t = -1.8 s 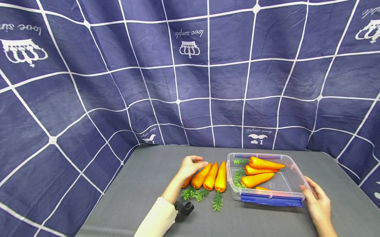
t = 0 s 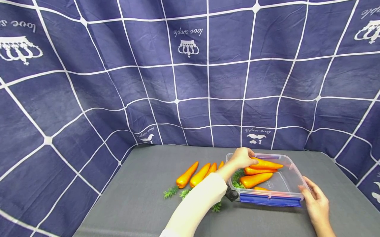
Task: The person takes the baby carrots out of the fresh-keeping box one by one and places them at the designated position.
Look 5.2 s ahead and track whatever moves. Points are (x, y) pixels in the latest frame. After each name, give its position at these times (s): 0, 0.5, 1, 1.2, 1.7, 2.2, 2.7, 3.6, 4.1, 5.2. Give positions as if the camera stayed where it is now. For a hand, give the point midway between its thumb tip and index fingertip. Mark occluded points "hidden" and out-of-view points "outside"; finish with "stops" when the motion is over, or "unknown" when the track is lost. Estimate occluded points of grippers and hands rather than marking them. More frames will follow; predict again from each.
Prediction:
orange carrot with green leaves: (265, 164) (265, 165) (263, 163) (261, 165) (260, 161) (253, 155) (239, 150) (209, 151) (196, 157) (176, 170)
left hand: (257, 161) (257, 165) (253, 166) (252, 168) (251, 167) (243, 164) (231, 159) (202, 159) (188, 164) (167, 179)

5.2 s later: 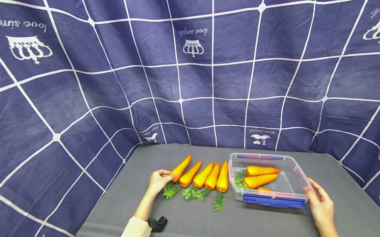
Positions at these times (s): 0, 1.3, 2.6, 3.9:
left hand: (171, 177) (173, 178) (210, 163) (253, 173)

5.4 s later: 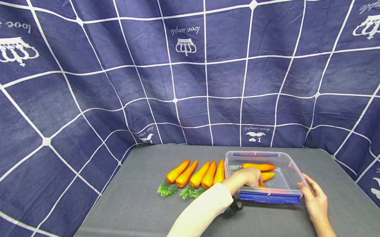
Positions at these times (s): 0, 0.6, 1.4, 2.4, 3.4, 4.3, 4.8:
orange carrot with green leaves: (264, 188) (266, 188) (265, 165) (227, 144) (193, 153) (169, 160) (166, 167)
left hand: (260, 190) (261, 190) (253, 171) (221, 154) (186, 161) (160, 168) (156, 174)

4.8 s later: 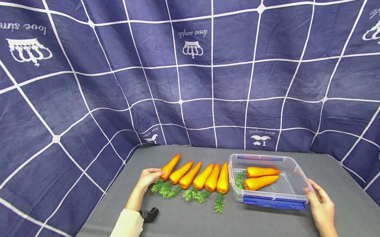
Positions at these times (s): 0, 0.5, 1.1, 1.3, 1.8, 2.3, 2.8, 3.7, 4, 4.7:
left hand: (160, 174) (163, 178) (163, 176) (163, 174) (173, 166) (194, 163) (210, 163) (244, 169) (252, 171) (256, 182)

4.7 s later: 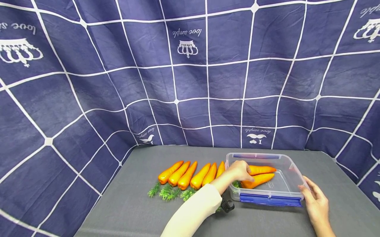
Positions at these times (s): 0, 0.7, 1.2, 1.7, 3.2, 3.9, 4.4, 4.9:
orange carrot with green leaves: (257, 180) (258, 181) (260, 171) (250, 161) (206, 162) (189, 163) (180, 163) (169, 164)
left hand: (252, 181) (251, 187) (255, 180) (246, 168) (201, 169) (183, 170) (174, 170) (163, 170)

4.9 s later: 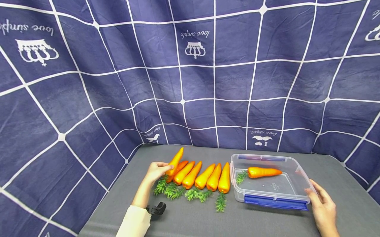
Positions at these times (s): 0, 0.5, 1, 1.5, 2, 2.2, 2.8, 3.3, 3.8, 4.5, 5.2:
orange carrot with green leaves: (175, 163) (169, 163) (166, 165) stops
left hand: (168, 169) (162, 169) (158, 171) (158, 174) (158, 173) (159, 168) (178, 159) (199, 155) (217, 157) (243, 162) (257, 167)

